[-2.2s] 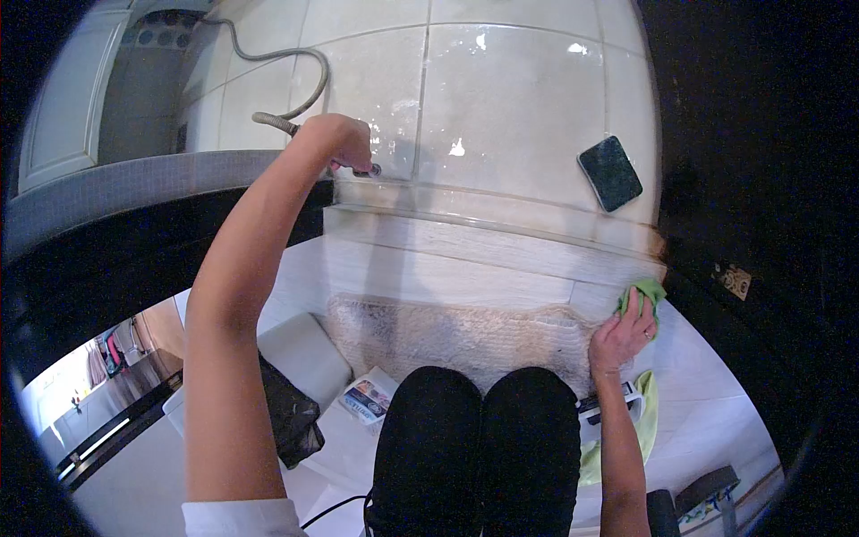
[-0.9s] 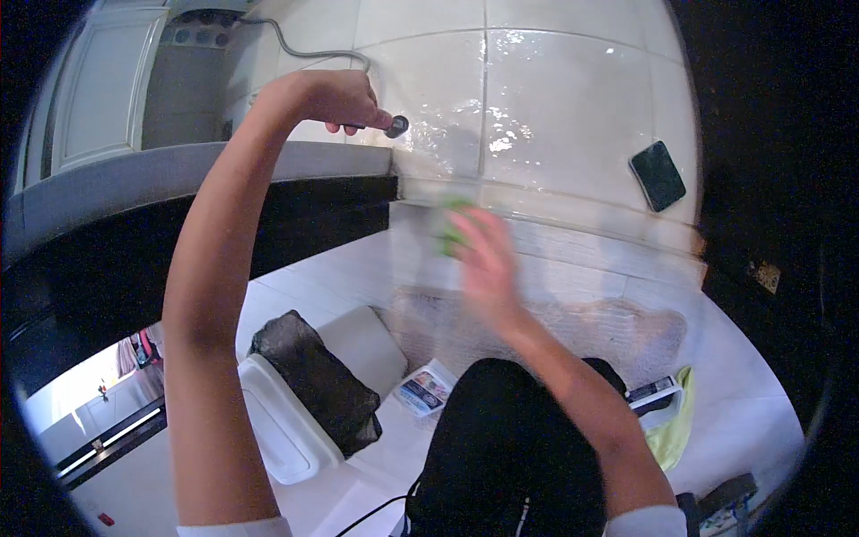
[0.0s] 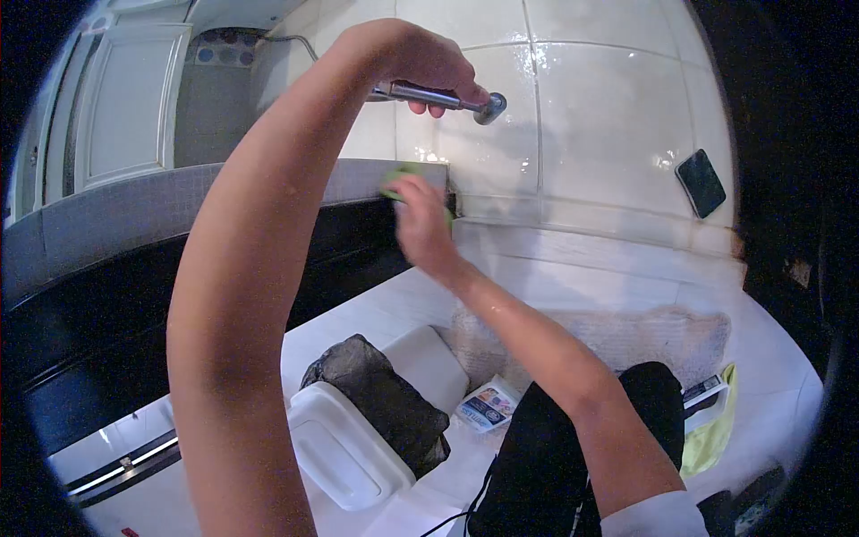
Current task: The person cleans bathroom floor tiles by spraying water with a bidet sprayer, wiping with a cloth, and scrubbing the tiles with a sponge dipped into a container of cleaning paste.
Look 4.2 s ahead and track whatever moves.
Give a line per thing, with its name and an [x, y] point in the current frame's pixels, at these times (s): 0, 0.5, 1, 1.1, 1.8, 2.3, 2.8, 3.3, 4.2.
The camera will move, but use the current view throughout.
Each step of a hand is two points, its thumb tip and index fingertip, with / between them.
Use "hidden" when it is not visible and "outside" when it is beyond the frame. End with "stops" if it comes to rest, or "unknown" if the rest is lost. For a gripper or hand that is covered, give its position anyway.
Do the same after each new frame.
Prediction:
chrome bidet sprayer with hose: [450, 99] [439, 111] [416, 183] [424, 186] [431, 193] [426, 165] [353, 131] [466, 57] [490, 121]
green cleaning cloth: [399, 181] [435, 214] [602, 290] [644, 284] [696, 276] [701, 276] stops
left hand: [488, 107]/[441, 110] [479, 120]/[430, 125] [437, 193]/[408, 188] [446, 193]/[415, 190] [430, 183]/[419, 176] [436, 168]/[426, 161] [362, 140]/[351, 137] [502, 40]/[485, 63] [504, 119]/[480, 125]
right hand: [397, 205]/[388, 180] [446, 216]/[434, 190] [618, 275]/[615, 248] [670, 273]/[667, 251] [701, 296]/[706, 273] stops

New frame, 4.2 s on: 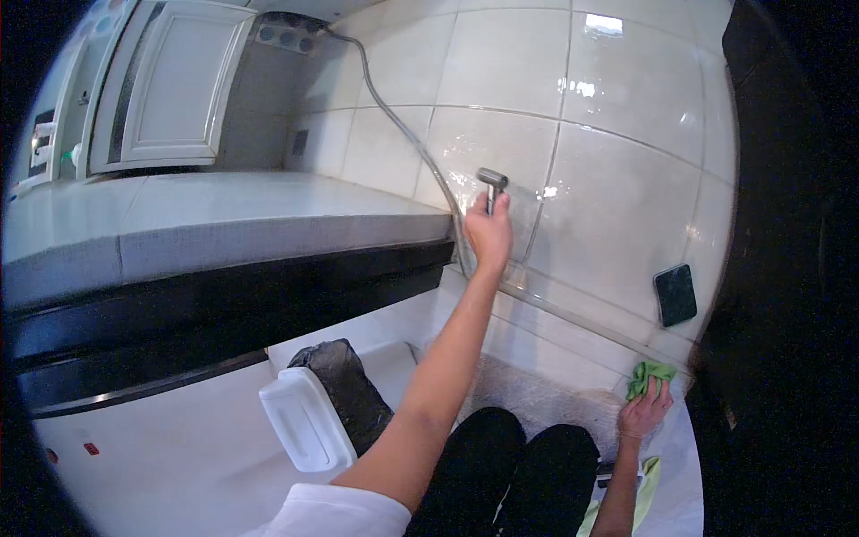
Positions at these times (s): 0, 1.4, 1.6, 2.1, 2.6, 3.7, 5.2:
chrome bidet sprayer with hose: [491, 193] [655, 283] [679, 274] [646, 277] [633, 295] [640, 315] [645, 248]
left hand: [502, 196]/[482, 193] [654, 302]/[656, 277] [672, 293]/[678, 265] [646, 295]/[644, 275] [629, 312]/[632, 292] [630, 330]/[637, 313] [645, 260]/[638, 243]

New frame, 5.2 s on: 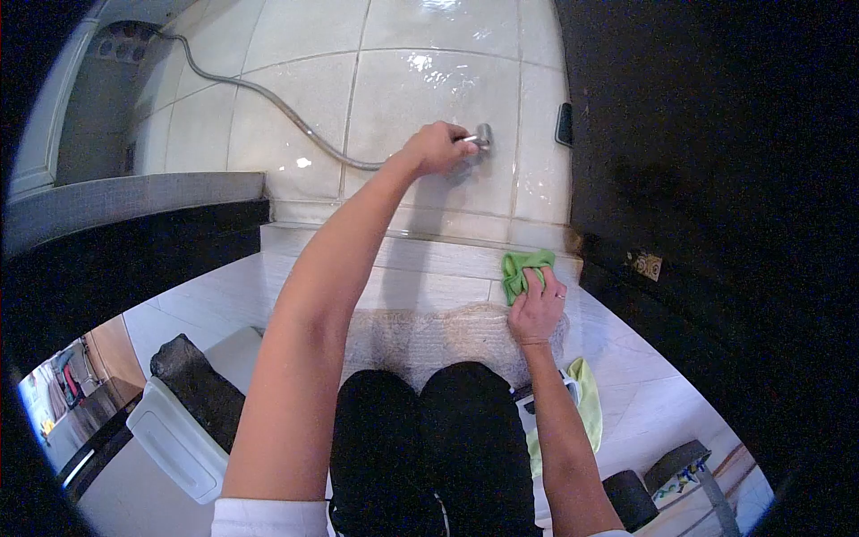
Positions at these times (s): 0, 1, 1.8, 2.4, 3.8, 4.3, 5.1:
chrome bidet sprayer with hose: [470, 138] [350, 110] [299, 90] [301, 80] [266, 50] [356, 103] [202, 80]
left hand: [471, 149]/[461, 139] [359, 112]/[345, 116] [317, 89]/[310, 96] [315, 83]/[308, 83] [278, 58]/[276, 56] [360, 113]/[348, 108] [197, 65]/[199, 73]
right hand: [524, 293]/[528, 269] [527, 296]/[529, 270] [526, 295]/[530, 270] [526, 295]/[530, 270] [527, 295]/[530, 269] [528, 296]/[531, 269] [532, 290]/[552, 262]

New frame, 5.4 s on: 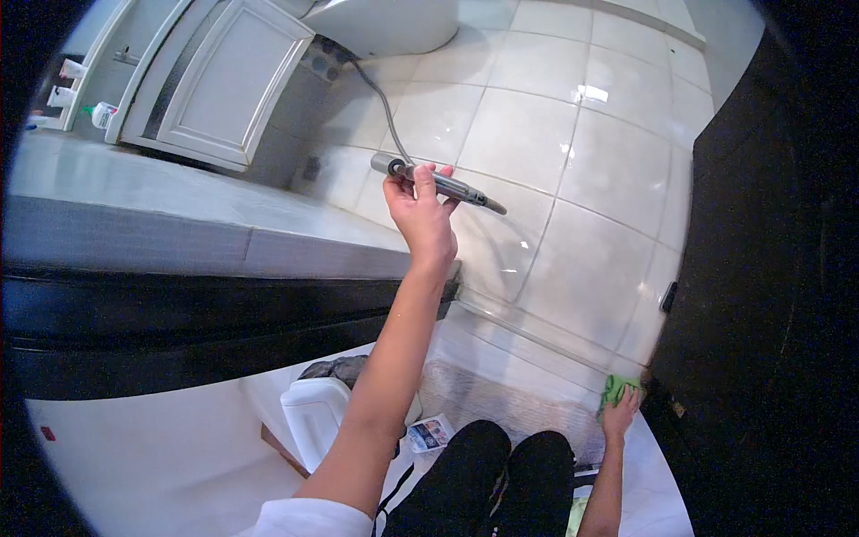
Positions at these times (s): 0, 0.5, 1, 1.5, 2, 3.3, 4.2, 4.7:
chrome bidet sprayer with hose: [429, 180] [416, 180] [493, 239] [495, 207] [514, 229] [526, 271] [516, 300] [511, 292]
green cleaning cloth: [617, 389] [620, 389] [618, 388] [617, 387] [618, 386] [610, 352] stops
left hand: [415, 165]/[412, 170] [419, 167]/[408, 169] [505, 234]/[492, 232] [486, 196]/[484, 198] [495, 230]/[507, 222] [526, 274]/[534, 269] [495, 292]/[477, 261] [498, 307]/[474, 277]
right hand: [608, 403]/[628, 385] [611, 404]/[629, 385] [615, 405]/[629, 384] [614, 402]/[630, 383] [612, 401]/[629, 382] [530, 277]/[533, 268] [521, 307]/[523, 295] [515, 297]/[519, 287]

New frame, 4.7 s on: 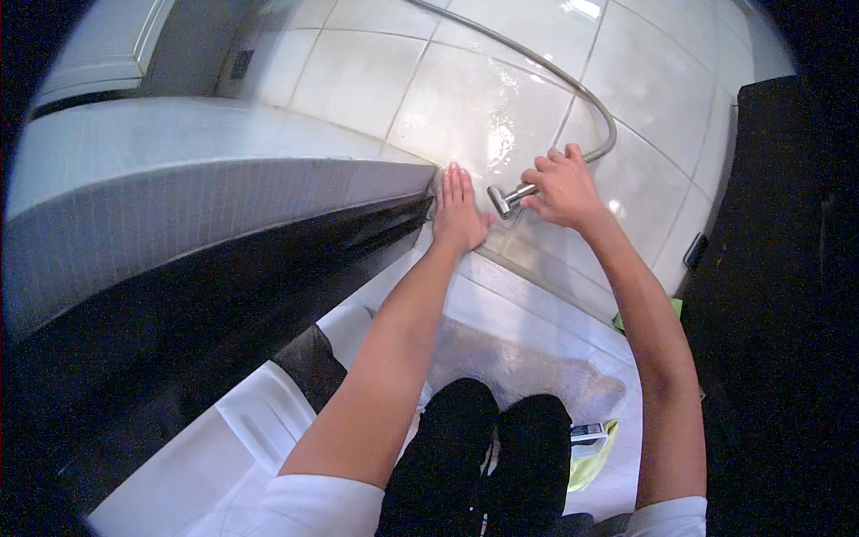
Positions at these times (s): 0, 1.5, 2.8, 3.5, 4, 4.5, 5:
chrome bidet sprayer with hose: [521, 193] [414, 48] [718, 130] [714, 50] [686, 49] [715, 92] [695, 155]
right hand: [527, 202]/[533, 187] [413, 43]/[418, 70] [737, 138]/[714, 122] [730, 49]/[709, 45] [700, 49]/[675, 48] [729, 96]/[707, 86] [704, 153]/[689, 150]

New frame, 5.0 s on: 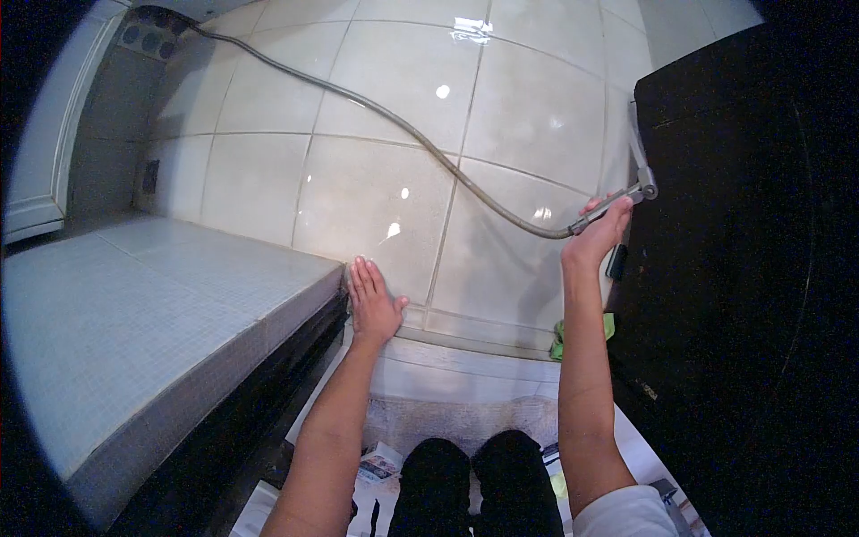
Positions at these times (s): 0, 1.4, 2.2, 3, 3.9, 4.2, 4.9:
chrome bidet sprayer with hose: [617, 201] [382, 249] [335, 277] [317, 214] [351, 188] [381, 201] [385, 248]
right hand: [627, 199]/[609, 196] [380, 255]/[395, 250] [342, 279]/[348, 281] [328, 217]/[316, 237] [369, 189]/[334, 205] [395, 207]/[374, 224] [399, 250]/[389, 271]

